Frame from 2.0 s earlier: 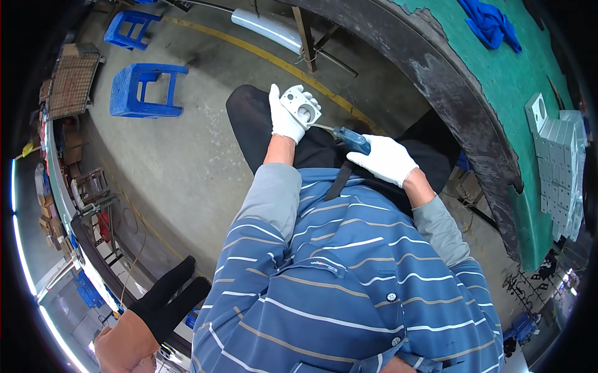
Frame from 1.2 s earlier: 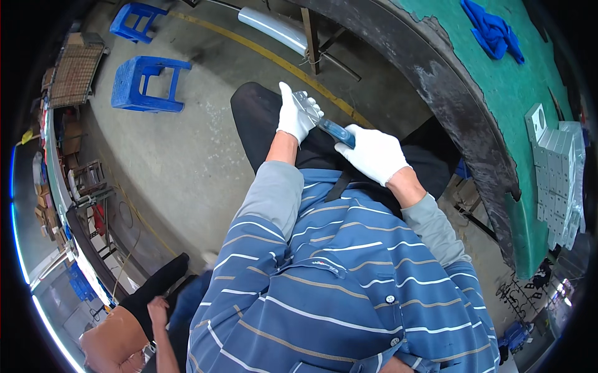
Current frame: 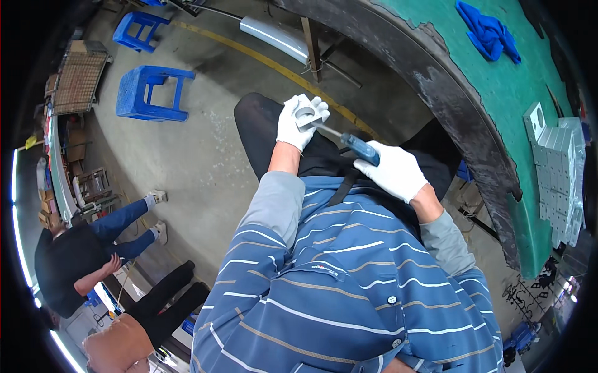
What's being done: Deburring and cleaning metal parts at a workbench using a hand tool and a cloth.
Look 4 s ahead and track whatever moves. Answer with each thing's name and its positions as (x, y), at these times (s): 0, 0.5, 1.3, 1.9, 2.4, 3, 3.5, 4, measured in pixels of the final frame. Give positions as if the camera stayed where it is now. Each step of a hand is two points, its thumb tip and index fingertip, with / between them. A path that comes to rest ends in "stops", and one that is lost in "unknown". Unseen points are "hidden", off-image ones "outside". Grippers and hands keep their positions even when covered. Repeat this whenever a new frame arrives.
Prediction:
blue air blow gun with metal nozzle: (359, 147) (370, 146) (362, 126) (375, 126) (367, 125) (366, 136) (362, 145) (364, 152)
left hand: (293, 98)/(307, 94) (290, 95)/(309, 97) (289, 96)/(315, 104) (318, 107)/(315, 97) (319, 114)/(312, 97) (317, 114)/(308, 98) (315, 113)/(304, 99) (310, 112)/(309, 103)
right hand: (363, 163)/(369, 156) (371, 161)/(378, 155) (362, 144)/(372, 137) (373, 142)/(382, 138) (365, 142)/(376, 135) (364, 153)/(375, 148) (362, 162)/(371, 155) (373, 150)/(382, 131)

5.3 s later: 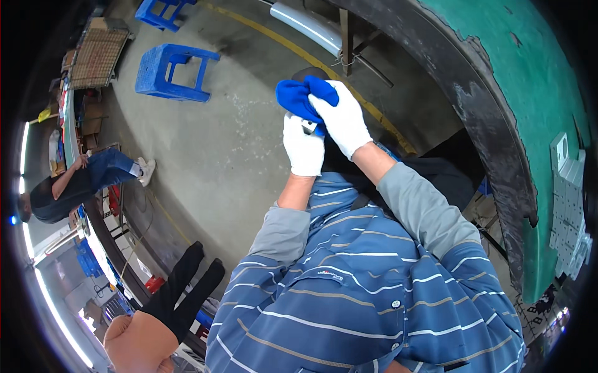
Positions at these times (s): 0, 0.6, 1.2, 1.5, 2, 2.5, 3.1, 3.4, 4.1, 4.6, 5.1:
aluminium block with large round hole: (310, 127) (313, 124) (318, 119) (321, 118) (325, 130) (329, 115) (320, 116) (319, 113) (318, 119) (317, 124) (324, 123)
blue cloth: (304, 97) (351, 93) (347, 113) (357, 106) (328, 109) (344, 131) (333, 139) (329, 140) (328, 139) (359, 137) (340, 141)
left hand: (314, 119)/(310, 112) (327, 121)/(314, 105) (330, 120)/(317, 103) (331, 122)/(319, 101) (337, 125)/(328, 101) (328, 119)/(326, 98) (316, 116)/(321, 107) (310, 114)/(319, 104) (319, 118)/(320, 104) (327, 121)/(312, 106) (327, 121)/(321, 105)
right hand: (309, 111)/(316, 92) (373, 76)/(355, 80) (364, 103)/(361, 103) (363, 106)/(366, 96) (332, 124)/(336, 122) (337, 108)/(346, 110) (323, 116)/(334, 120) (319, 116)/(330, 120) (322, 107)/(334, 108) (360, 108)/(361, 112) (328, 119)/(338, 119)

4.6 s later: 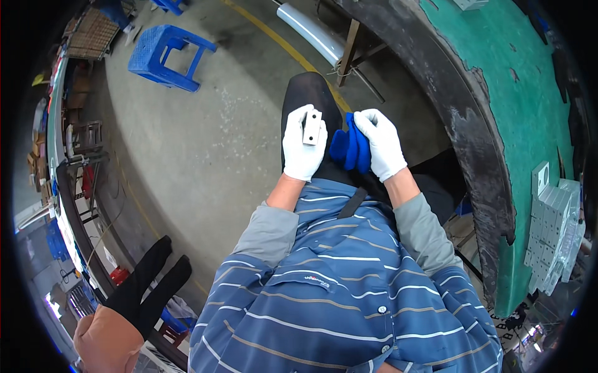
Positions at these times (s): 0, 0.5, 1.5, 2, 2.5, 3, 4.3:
aluminium block with large round hole: (312, 127) (318, 127) (313, 115) (342, 113) (361, 123) (369, 137) outside
blue cloth: (351, 145) (332, 147) (353, 121) (348, 108) (357, 157) (438, 111) (535, 84)
left hand: (323, 125)/(311, 108) (322, 125)/(319, 109) (285, 102)/(319, 91) (341, 118)/(354, 112) (352, 120)/(340, 105) (360, 124)/(366, 111) (487, 12)/(498, 7)
right hand: (358, 117)/(357, 122) (326, 123)/(334, 125) (369, 102)/(366, 100) (351, 116)/(347, 105) (383, 107)/(368, 113) (480, 104)/(487, 84) (505, 119)/(512, 115)

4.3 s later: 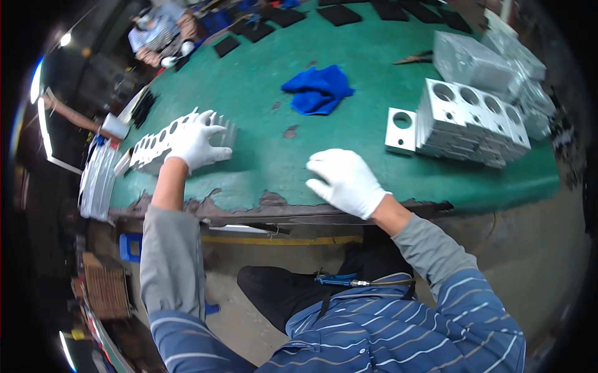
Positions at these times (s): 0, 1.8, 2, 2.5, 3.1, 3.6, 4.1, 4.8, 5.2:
blue air blow gun with metal nozzle: (336, 280) (306, 271) (310, 278) (301, 282) (306, 276) (293, 260) (289, 269) (289, 265) (284, 267)
aluminium block with large round hole: (401, 131) (272, 268) (277, 267) (282, 271) (282, 268) (251, 275) (250, 278) stops
left hand: (230, 145)/(229, 124) (262, 262)/(272, 261) (266, 259)/(278, 258) (270, 261)/(283, 260) (284, 257)/(286, 258) (254, 265)/(249, 264) (250, 272)/(247, 266) (253, 274)/(248, 266) (246, 278)/(245, 269)
right hand: (316, 182)/(317, 168) (317, 287)/(324, 278) (317, 289)/(325, 279) (308, 291)/(317, 279) (315, 285)/(319, 271) (298, 268)/(307, 268) (293, 273)/(300, 278) (290, 268)/(297, 273) (286, 271)/(293, 277)

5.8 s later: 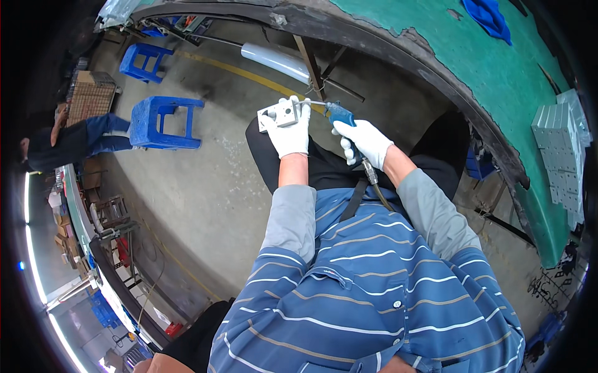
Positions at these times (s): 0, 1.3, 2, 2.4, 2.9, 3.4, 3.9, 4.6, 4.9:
blue air blow gun with metal nozzle: (341, 117) (342, 140) (341, 141) (341, 142) (340, 139) (336, 146) (336, 146) (325, 135) (330, 131)
aluminium block with large round hole: (278, 116) (290, 117) (293, 119) (295, 120) (300, 122) (303, 123) (305, 124) (311, 127) (311, 128)
left hand: (266, 112)/(274, 103) (270, 111)/(286, 104) (261, 122)/(291, 104) (264, 122)/(294, 107) (270, 120)/(300, 108) (272, 120)/(302, 110) (275, 119)/(308, 111) (282, 121)/(316, 112) (281, 120)/(312, 113)
right hand: (340, 124)/(339, 135) (344, 154)/(355, 146) unknown

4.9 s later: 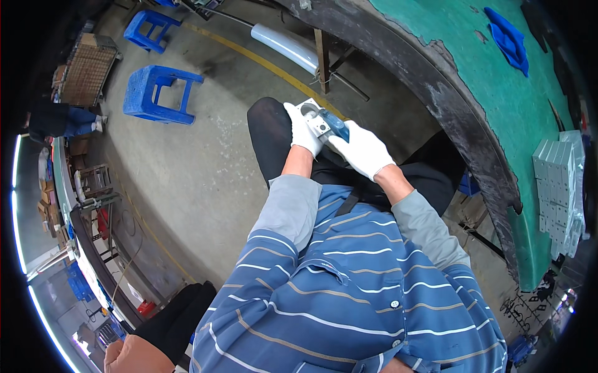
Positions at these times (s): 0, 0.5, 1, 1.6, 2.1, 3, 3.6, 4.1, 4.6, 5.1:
blue air blow gun with metal nozzle: (335, 125) (339, 123) (342, 122) (347, 119) (346, 146) (356, 146) (353, 150) (356, 158) (362, 153) (359, 136)

